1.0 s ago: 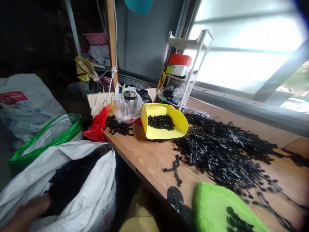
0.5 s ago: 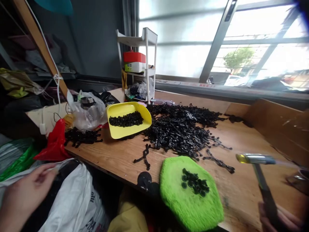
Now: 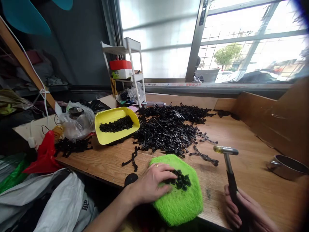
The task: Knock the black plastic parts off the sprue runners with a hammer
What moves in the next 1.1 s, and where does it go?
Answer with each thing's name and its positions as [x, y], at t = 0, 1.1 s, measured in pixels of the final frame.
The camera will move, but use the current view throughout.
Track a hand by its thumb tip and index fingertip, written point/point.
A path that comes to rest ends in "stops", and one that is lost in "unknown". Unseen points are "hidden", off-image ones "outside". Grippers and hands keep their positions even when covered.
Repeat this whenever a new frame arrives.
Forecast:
left hand: [171, 189]/[179, 180] [157, 165]/[160, 165]

